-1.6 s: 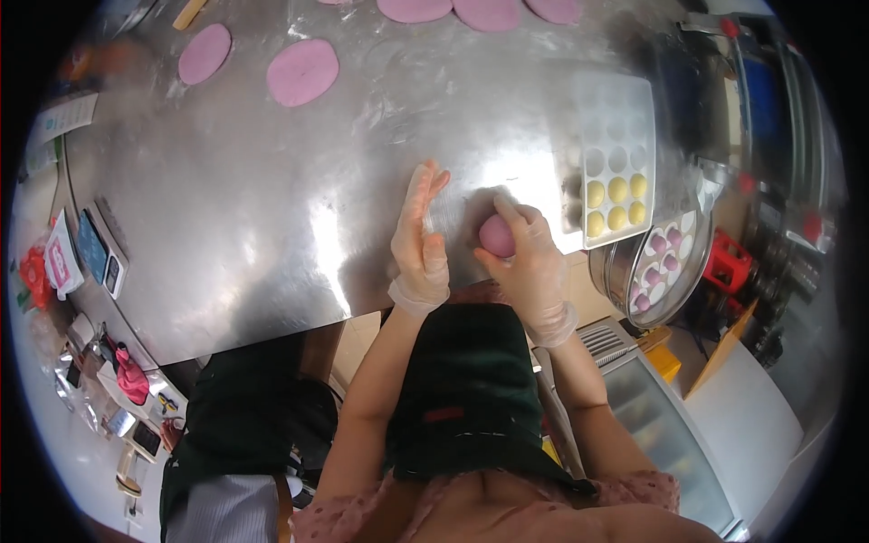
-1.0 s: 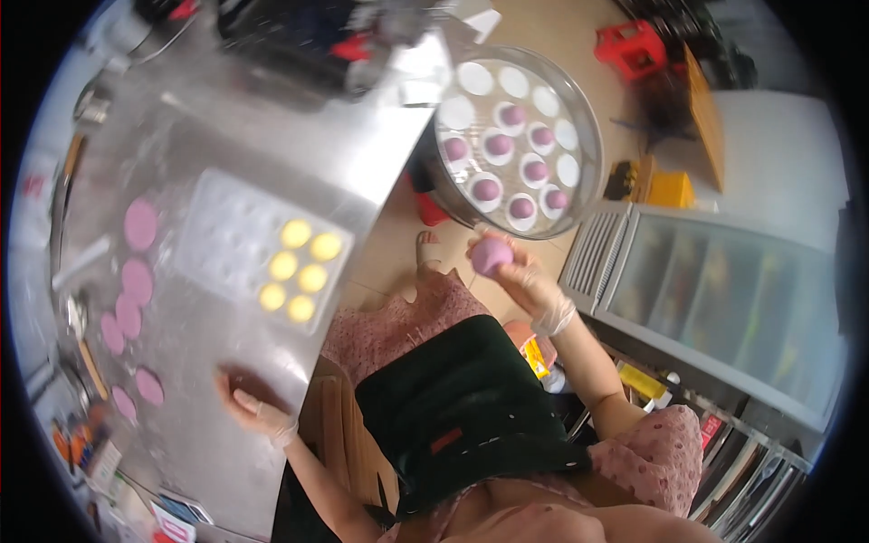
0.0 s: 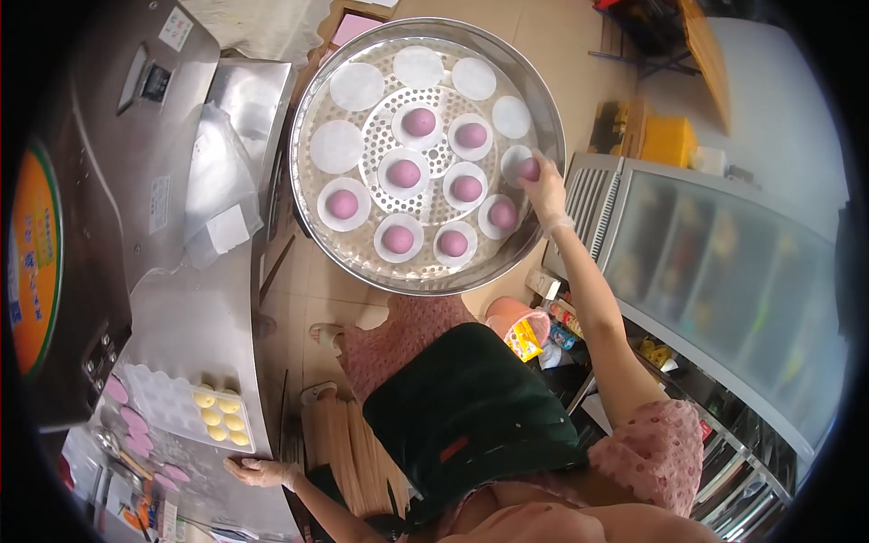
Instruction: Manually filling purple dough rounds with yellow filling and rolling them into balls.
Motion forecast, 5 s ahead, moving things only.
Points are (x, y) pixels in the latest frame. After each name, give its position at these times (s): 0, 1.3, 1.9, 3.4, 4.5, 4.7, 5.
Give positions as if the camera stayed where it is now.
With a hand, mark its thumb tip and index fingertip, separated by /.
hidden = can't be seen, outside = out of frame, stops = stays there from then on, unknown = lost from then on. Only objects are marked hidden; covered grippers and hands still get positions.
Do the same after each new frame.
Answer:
purple dough ball: (528, 168) hidden hidden hidden hidden (449, 315) (449, 315)
left hand: (240, 460)/(224, 460) (255, 415)/(228, 424) (246, 456)/(229, 462) (390, 436)/(393, 430) (236, 519)/(238, 520) (213, 479)/(213, 474) (177, 436)/(172, 432)
right hand: (520, 180)/(535, 152) (315, 420)/(276, 420) (225, 423)/(203, 420) (216, 411)/(195, 416) (245, 426)/(236, 410) (248, 439)/(240, 424) (236, 449)/(229, 437)

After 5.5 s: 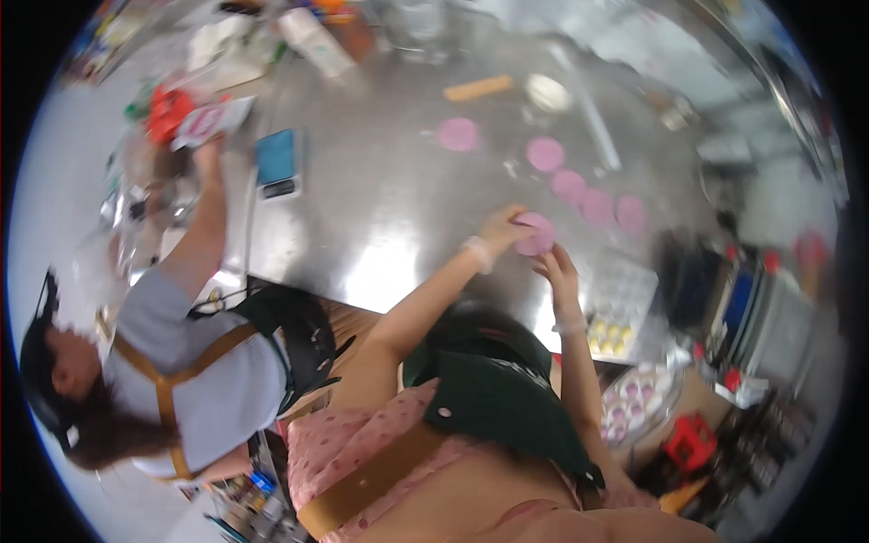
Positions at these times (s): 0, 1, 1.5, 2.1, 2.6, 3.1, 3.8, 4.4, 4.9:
purple dough wrapper: (532, 233) (571, 305) (559, 313) (591, 332) (608, 339) (619, 381) (621, 399) stops
yellow filling ball: (595, 346) (595, 346) (591, 336) (614, 343) (614, 355) (620, 389) (624, 398) stops
left hand: (530, 231)/(530, 215) (562, 299)/(566, 283) (551, 306)/(554, 289) (577, 317)/(587, 304) (600, 345)/(605, 313) (608, 383)/(612, 354) (608, 397)/(619, 371) (613, 388)/(622, 363) (612, 385)/(621, 357)
right hand: (546, 254)/(545, 242) (586, 323)/(595, 314) (580, 324)/(592, 316) (591, 338)/(612, 327) (584, 347)/(609, 343) (582, 371)/(625, 333) (575, 383)/(618, 360) (579, 376)/(626, 362) (589, 377)/(630, 357)

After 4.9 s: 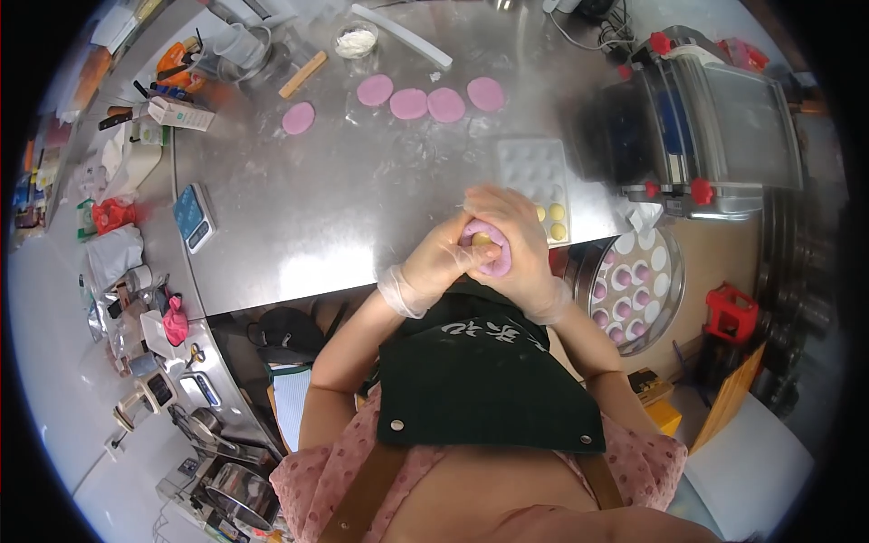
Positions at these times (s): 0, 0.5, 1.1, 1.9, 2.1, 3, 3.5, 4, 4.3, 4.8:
purple dough wrapper: (486, 248) (485, 246) (493, 238) (495, 235) (489, 238) (504, 244) (501, 239) (489, 246) (494, 247) (487, 242)
left hand: (496, 249)/(500, 218) (495, 250)/(501, 217) (506, 250)/(512, 218) (505, 240)/(510, 205) (499, 237)/(504, 209) (485, 191)/(524, 164) (463, 179)/(526, 170) (445, 186)/(513, 170) (452, 190)/(520, 176) (432, 206)/(504, 170)
right hand: (467, 254)/(478, 202) (466, 254)/(477, 202) (466, 254)/(480, 203) (469, 244)/(480, 197) (472, 242)/(488, 194) (476, 229)/(494, 214) (480, 241)/(489, 212) (463, 278)/(487, 200) (461, 268)/(482, 208) (463, 270)/(487, 200)

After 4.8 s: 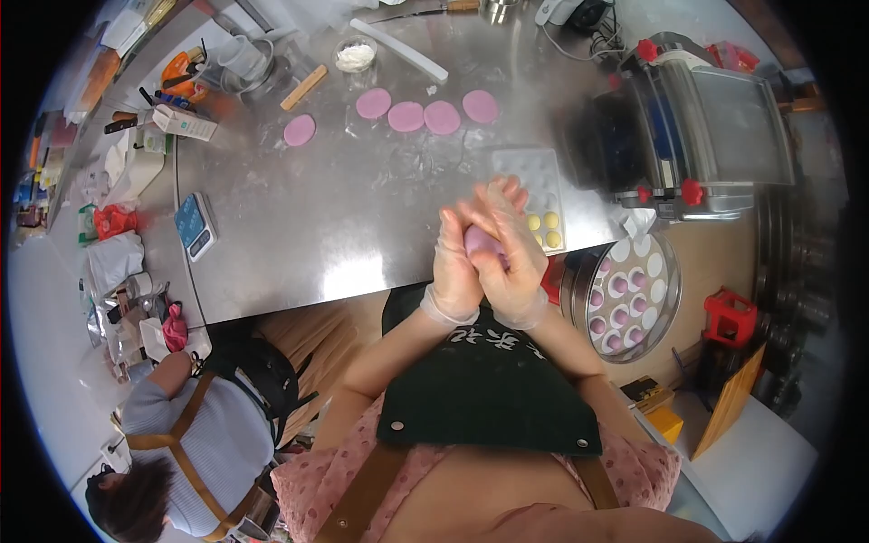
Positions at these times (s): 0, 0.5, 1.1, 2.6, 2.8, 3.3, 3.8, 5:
purple dough wrapper: (483, 244) (486, 246) (489, 253) (520, 262) (530, 259) (545, 259) (532, 265) (444, 254)
left hand: (430, 210)/(499, 176) (432, 201)/(507, 184) (460, 200)/(526, 203) (482, 230)/(534, 210) (479, 237)/(552, 213) (502, 231)/(549, 207) (486, 231)/(545, 213) (416, 230)/(465, 234)
right hand: (460, 271)/(482, 203) (464, 244)/(487, 194) (470, 266)/(495, 203) (521, 260)/(539, 202) (537, 259)/(556, 205) (549, 268)/(566, 207) (536, 277)/(559, 215) (449, 268)/(460, 249)

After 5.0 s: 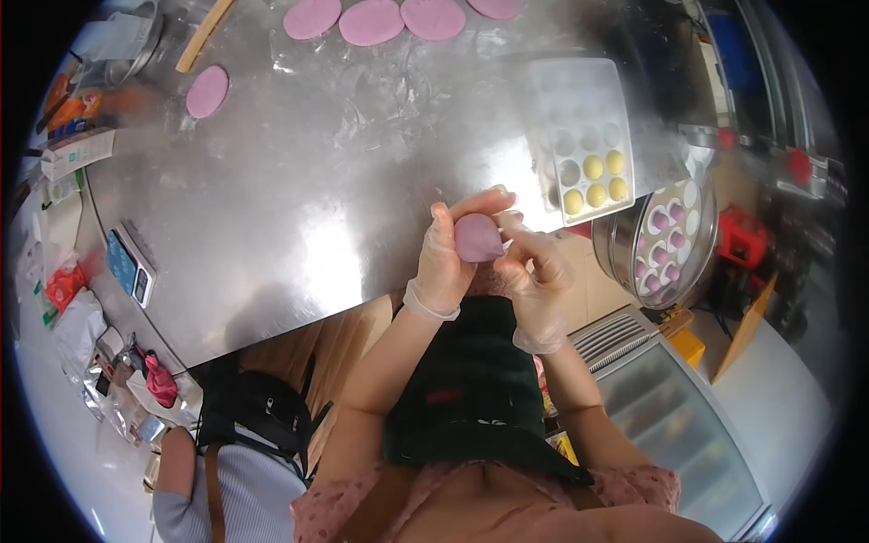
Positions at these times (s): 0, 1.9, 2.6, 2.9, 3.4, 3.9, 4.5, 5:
purple dough wrapper: (477, 238) (466, 186) (455, 189) (454, 196) (458, 201) (464, 207) (473, 198) (467, 207)
left hand: (425, 208)/(501, 197) (453, 207)/(423, 123) (408, 218)/(407, 133) (433, 240)/(417, 160) (442, 210)/(424, 138) (439, 254)/(435, 167) (447, 231)/(436, 147) (460, 245)/(437, 158)
right hand: (487, 260)/(504, 231) (481, 199)/(491, 135) (486, 201)/(484, 132) (492, 204)/(485, 127) (471, 230)/(466, 149) (481, 196)/(491, 141) (463, 193)/(488, 137) (502, 207)/(486, 144)

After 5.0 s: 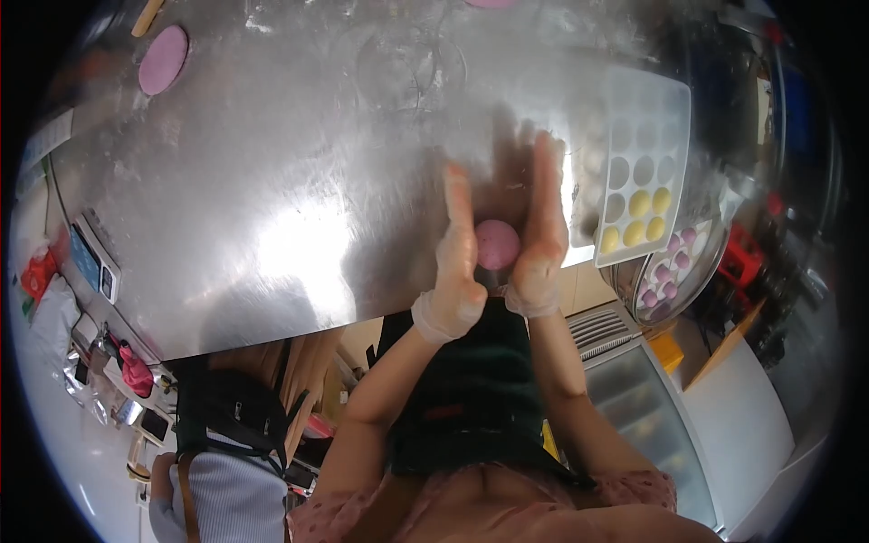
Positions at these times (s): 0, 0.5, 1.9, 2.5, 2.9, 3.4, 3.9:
purple dough wrapper: (496, 244) (497, 235) (502, 248) (520, 242) (508, 250) (505, 260) (523, 251)
left hand: (483, 304)/(460, 164) (498, 264)/(456, 130) (469, 335)/(466, 167) (491, 291)/(476, 158) (499, 303)/(473, 174) (497, 307)/(463, 175) (508, 296)/(485, 155)
right hand: (545, 264)/(524, 153) (508, 296)/(511, 178) (536, 237)/(543, 164) (503, 213)/(549, 165) (548, 273)/(533, 153) (551, 291)/(536, 161) (536, 287)/(535, 173)

